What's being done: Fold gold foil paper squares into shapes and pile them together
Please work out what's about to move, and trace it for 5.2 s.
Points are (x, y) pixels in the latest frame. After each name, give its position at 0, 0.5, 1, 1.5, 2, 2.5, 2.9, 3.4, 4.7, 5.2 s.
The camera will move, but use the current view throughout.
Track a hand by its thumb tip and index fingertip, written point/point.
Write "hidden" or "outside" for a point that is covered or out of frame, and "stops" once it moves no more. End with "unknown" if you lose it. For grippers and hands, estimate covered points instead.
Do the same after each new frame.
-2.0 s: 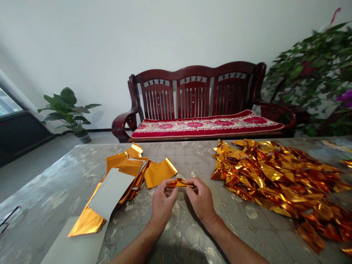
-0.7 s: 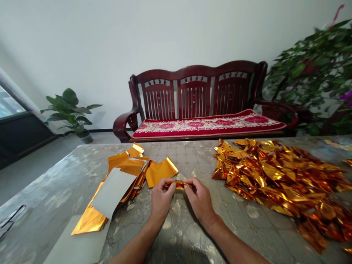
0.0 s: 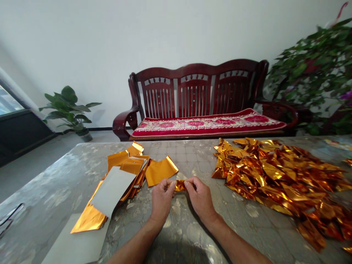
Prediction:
folded gold foil ingot: (180, 186) (180, 187) (180, 188) (180, 189) (179, 193) (178, 193) (179, 187) (178, 184) (177, 190) (177, 191)
left hand: (175, 182)/(176, 186) (176, 182)/(175, 188) (178, 184)/(177, 189) (178, 185)/(177, 190) (178, 186)/(178, 194) (176, 183)/(176, 194) (172, 179)/(174, 185) (175, 183)/(173, 181) (173, 187)/(176, 189) (174, 189)/(177, 191)
right hand: (187, 181)/(184, 185) (185, 182)/(185, 187) (185, 182)/(183, 186) (184, 185)/(183, 189) (183, 187)/(180, 192) (182, 186)/(180, 194) (189, 179)/(181, 183) (185, 186)/(182, 181) (183, 189)/(180, 190) (182, 189)/(181, 191)

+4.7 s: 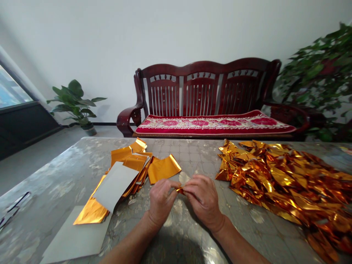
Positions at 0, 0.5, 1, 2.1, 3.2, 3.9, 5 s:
folded gold foil ingot: (180, 189) (180, 191) (185, 193) (185, 201) (187, 185) (185, 186) (183, 190)
left hand: (176, 186)/(179, 188) (177, 189)/(180, 191) (180, 189)/(183, 191) (181, 188)/(180, 193) (183, 189)/(183, 183) (180, 186)/(179, 178) (182, 184)/(182, 185)
right hand: (187, 189)/(184, 190) (185, 189)/(184, 191) (186, 188)/(187, 194) (188, 191)/(188, 194) (192, 184)/(194, 183) (188, 183)/(185, 184) (188, 184)/(186, 186)

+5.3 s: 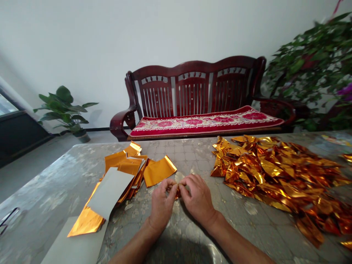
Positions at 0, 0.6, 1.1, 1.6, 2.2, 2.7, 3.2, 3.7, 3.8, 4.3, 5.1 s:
folded gold foil ingot: (178, 191) (181, 188) (181, 180) (178, 185) (178, 187) (177, 191) (177, 187) (176, 185) (177, 184) (189, 173) (182, 182)
left hand: (176, 185)/(177, 187) (178, 186)/(178, 189) (173, 180)/(177, 178) (174, 184)/(178, 181) (176, 184)/(179, 185) (175, 184)/(177, 190) (176, 186)/(177, 192) (171, 180)/(176, 183) (170, 180)/(175, 182) (161, 178)/(162, 173) (166, 185)/(170, 180)
right hand: (182, 184)/(181, 188) (183, 186)/(178, 186) (190, 178)/(186, 178) (184, 183)/(181, 182) (182, 183)/(181, 189) (181, 184)/(179, 190) (181, 185)/(178, 190) (184, 182)/(180, 184) (186, 182)/(182, 182) (200, 170)/(196, 169) (197, 174)/(190, 170)

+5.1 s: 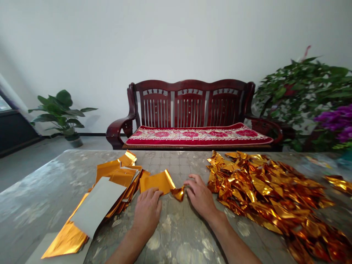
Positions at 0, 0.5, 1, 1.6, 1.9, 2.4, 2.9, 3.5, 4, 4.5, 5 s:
folded gold foil ingot: (178, 194) (178, 194) (197, 171) hidden hidden hidden hidden hidden hidden hidden hidden
gold foil paper square: (156, 183) (159, 185) (161, 185) (166, 194) (165, 195) (168, 187) (167, 188) (172, 192) (177, 182) (178, 189) (169, 202)
gold foil paper square with curled edge: hidden hidden hidden hidden hidden hidden hidden (164, 179) (156, 180) (119, 181) (115, 183)
left hand: (158, 199)/(163, 194) (159, 199)/(165, 195) (161, 200)/(166, 194) (160, 203)/(168, 203) (159, 203)/(166, 210) (169, 204)/(172, 198) (162, 195)/(165, 195) (158, 198)/(163, 190) (149, 191)/(154, 192) (105, 196)/(113, 193) (162, 194)/(170, 178)
right hand: (191, 189)/(184, 185) (187, 200)/(177, 188) (201, 176)/(199, 176) (226, 170)/(219, 166) (191, 195)/(177, 188) (183, 196)/(181, 199) (179, 199)/(177, 204) (182, 192)/(183, 197) (192, 190)/(192, 190) (194, 193)/(191, 192) (183, 204)/(177, 204)

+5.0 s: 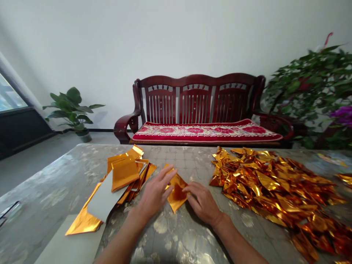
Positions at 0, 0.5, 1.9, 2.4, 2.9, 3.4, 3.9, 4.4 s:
gold foil paper square: (177, 191) (179, 188) (179, 180) stops
left hand: (169, 185)/(177, 170) (166, 180)/(169, 180) (170, 188)/(169, 193) (169, 190)/(167, 193) (169, 190)/(166, 193) (168, 190)/(166, 193) (168, 190)/(166, 189) (176, 202)/(178, 197)
right hand: (189, 195)/(183, 195) (195, 190)/(189, 189) (188, 187)/(192, 192) (189, 188)/(192, 193) (189, 189)/(193, 193) (189, 188)/(193, 193) (189, 189)/(193, 193) (188, 189)/(191, 183)

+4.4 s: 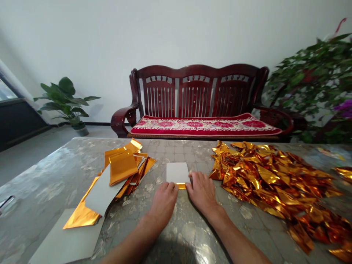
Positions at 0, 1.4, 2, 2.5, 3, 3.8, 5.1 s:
gold foil paper square: (178, 175) (179, 175) (181, 172) (181, 176) (184, 208) (181, 203) (183, 202)
left hand: (175, 195)/(178, 190) (172, 191)/(172, 189) (170, 185)/(173, 181) (174, 181)/(174, 184) (173, 187)/(173, 190) (171, 188)/(172, 190) (172, 195)/(172, 193)
right hand: (188, 182)/(191, 177) (186, 187)/(184, 187) (186, 186)/(184, 185) (183, 183)/(183, 184) (186, 185)/(186, 188) (187, 188)/(186, 190) (193, 187)/(194, 191)

